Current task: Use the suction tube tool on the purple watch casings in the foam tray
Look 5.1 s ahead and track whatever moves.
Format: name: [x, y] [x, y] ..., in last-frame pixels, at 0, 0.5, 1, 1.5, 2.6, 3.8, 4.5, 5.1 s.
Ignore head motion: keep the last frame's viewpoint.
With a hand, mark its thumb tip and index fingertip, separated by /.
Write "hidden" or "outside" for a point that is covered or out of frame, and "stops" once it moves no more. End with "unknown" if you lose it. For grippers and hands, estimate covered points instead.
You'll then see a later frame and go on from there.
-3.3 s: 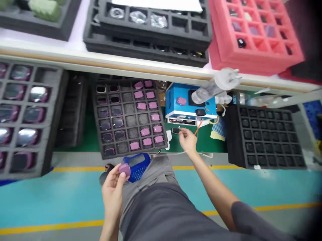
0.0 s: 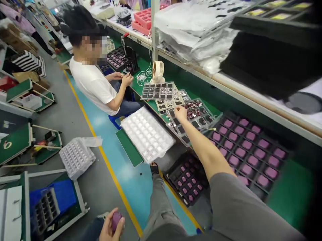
purple watch casing: [117, 220] [115, 185] [114, 159] [184, 206] hidden hidden hidden hidden
tiny pale plug: hidden hidden [166, 90] outside hidden hidden hidden hidden
right hand: [173, 107]/[175, 107] [164, 88]/[167, 87] [163, 88]/[164, 90] outside unknown

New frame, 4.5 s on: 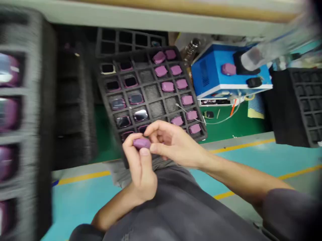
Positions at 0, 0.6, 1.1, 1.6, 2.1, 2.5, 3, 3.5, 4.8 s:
purple watch casing: [142, 143] [237, 181] [179, 113] [179, 96] [183, 95] [183, 95] [182, 96] [182, 96] [184, 92]
clear suction tube: [211, 123] [211, 123] [211, 123] [220, 103] [222, 104] [221, 103] [221, 103] [221, 103] [218, 105]
left hand: [142, 149]/[135, 136] [239, 174]/[218, 159] [177, 104]/[166, 104] [180, 98]/[168, 91] [183, 100]/[175, 92] [184, 100]/[178, 93] [184, 100]/[178, 93] [184, 100]/[179, 93] [183, 98]/[173, 91]
right hand: [144, 147]/[144, 137] [251, 127]/[235, 129] [243, 125]/[230, 128] [202, 96]/[198, 90] [196, 95]/[194, 94] [195, 96]/[193, 94] [195, 95]/[192, 94] [194, 95]/[192, 94] [197, 91]/[190, 92]

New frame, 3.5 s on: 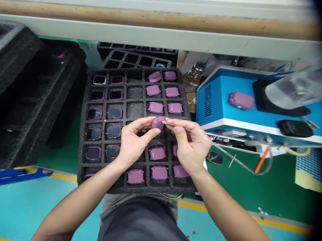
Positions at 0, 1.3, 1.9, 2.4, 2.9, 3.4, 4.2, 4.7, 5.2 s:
purple watch casing: [158, 123] [161, 119] [161, 119] [161, 119] [161, 119] [160, 119] [159, 141] [159, 141] hidden
purple watch casing: [112, 153] [112, 153] [112, 153] [112, 153] [112, 153] [112, 153] [116, 155] [147, 130] [159, 128]
clear suction tube: [220, 149] [222, 150] [223, 151] [223, 151] [223, 150] [223, 151] [246, 152] [236, 161] [225, 156]
left hand: [163, 129]/[159, 119] [162, 126]/[154, 114] [162, 126]/[155, 114] [162, 127]/[155, 115] [161, 126]/[154, 115] [161, 126]/[154, 115] [115, 158]/[119, 149] [143, 140]/[144, 128] [161, 135]/[159, 124]
right hand: [175, 127]/[173, 125] [176, 122]/[170, 122] [175, 122]/[170, 121] [175, 122]/[170, 121] [176, 122]/[169, 121] [175, 122]/[169, 121] [192, 129]/[187, 127] [180, 138]/[174, 135] [177, 134]/[172, 130]

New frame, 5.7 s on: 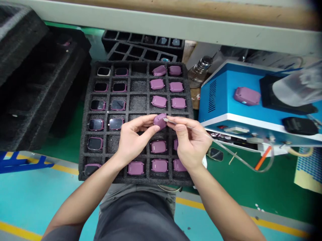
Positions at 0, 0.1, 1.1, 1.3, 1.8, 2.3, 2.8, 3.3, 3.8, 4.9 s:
purple watch casing: [160, 121] [160, 121] [169, 117] [170, 117] [171, 117] [169, 118] [156, 127] [107, 135] hidden [112, 174]
purple watch casing: [135, 168] [135, 168] [135, 168] [135, 168] [135, 168] [135, 168] [135, 168] [135, 168] [136, 170] [136, 156]
clear suction tube: [224, 147] [223, 147] [251, 149] [255, 150] [256, 150] [254, 150] outside stops
left hand: [163, 127]/[162, 117] [163, 127]/[162, 117] [164, 123]/[159, 113] [164, 122]/[158, 112] [165, 123]/[158, 113] [164, 122]/[157, 111] [156, 126]/[156, 115] [118, 133]/[116, 122] [133, 170]/[133, 164] [140, 161]/[136, 155]
right hand: [177, 125]/[174, 121] [177, 124]/[174, 121] [178, 119]/[171, 118] [178, 119]/[170, 117] [177, 118]/[168, 118] [177, 120]/[170, 118] [163, 126]/[160, 125] [140, 122]/[138, 125] [153, 132]/[151, 135] [157, 166]/[155, 166]

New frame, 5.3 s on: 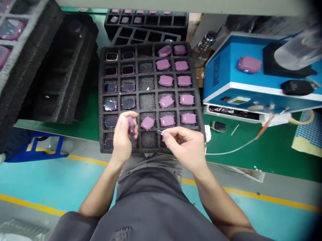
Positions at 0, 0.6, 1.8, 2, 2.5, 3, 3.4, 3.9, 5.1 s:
purple watch casing: [131, 125] [146, 128] [125, 113] [136, 101] [156, 97] [157, 96] [157, 97] [160, 93] [162, 93]
clear suction tube: [219, 153] [219, 153] [219, 135] [218, 120] [211, 110] [208, 111] [208, 112] [211, 111] [209, 114]
tiny pale plug: [163, 133] [155, 132] hidden hidden hidden hidden hidden hidden hidden
left hand: [131, 117]/[138, 118] [148, 125]/[148, 123] [133, 112]/[128, 108] [140, 104]/[136, 95] [158, 108]/[154, 95] [159, 109]/[155, 94] [159, 109]/[155, 96] [159, 107]/[153, 93] [160, 106]/[152, 93]
right hand: [165, 134]/[161, 137] [157, 135]/[152, 137] [212, 134]/[206, 134] [178, 110]/[176, 107] [170, 102]/[167, 100] [169, 102]/[166, 99] [169, 102]/[167, 99] [171, 98]/[166, 97] [171, 96]/[165, 98]

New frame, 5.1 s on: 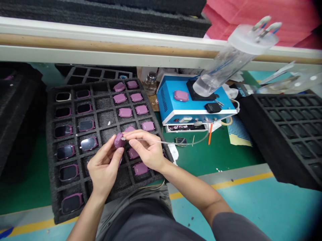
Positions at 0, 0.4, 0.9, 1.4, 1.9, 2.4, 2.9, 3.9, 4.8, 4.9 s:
purple watch casing: [119, 140] [120, 142] [120, 142] [121, 142] [113, 152] [117, 178] [123, 188] [118, 201] stops
purple watch casing: [116, 166] [116, 166] [116, 166] [116, 166] [116, 166] [116, 166] [116, 166] [116, 169] [123, 166] [124, 166]
clear suction tube: [170, 143] [171, 143] [171, 143] [171, 143] [176, 151] stops
tiny pale plug: hidden hidden hidden hidden hidden [127, 170] [145, 165] [129, 167] hidden hidden
left hand: [124, 148]/[114, 136] [125, 149]/[116, 136] [124, 149]/[116, 137] [124, 149]/[116, 137] [113, 153]/[113, 139] [122, 184]/[116, 167] [120, 194]/[122, 180] [123, 173]/[114, 161] unknown
right hand: [129, 142]/[125, 141] [130, 142]/[125, 141] [129, 142]/[126, 142] [129, 142]/[126, 141] [123, 152]/[118, 153] [127, 175]/[125, 180] [146, 169]/[144, 168] [133, 169]/[129, 172] [128, 172]/[141, 156] [155, 158]/[164, 149]

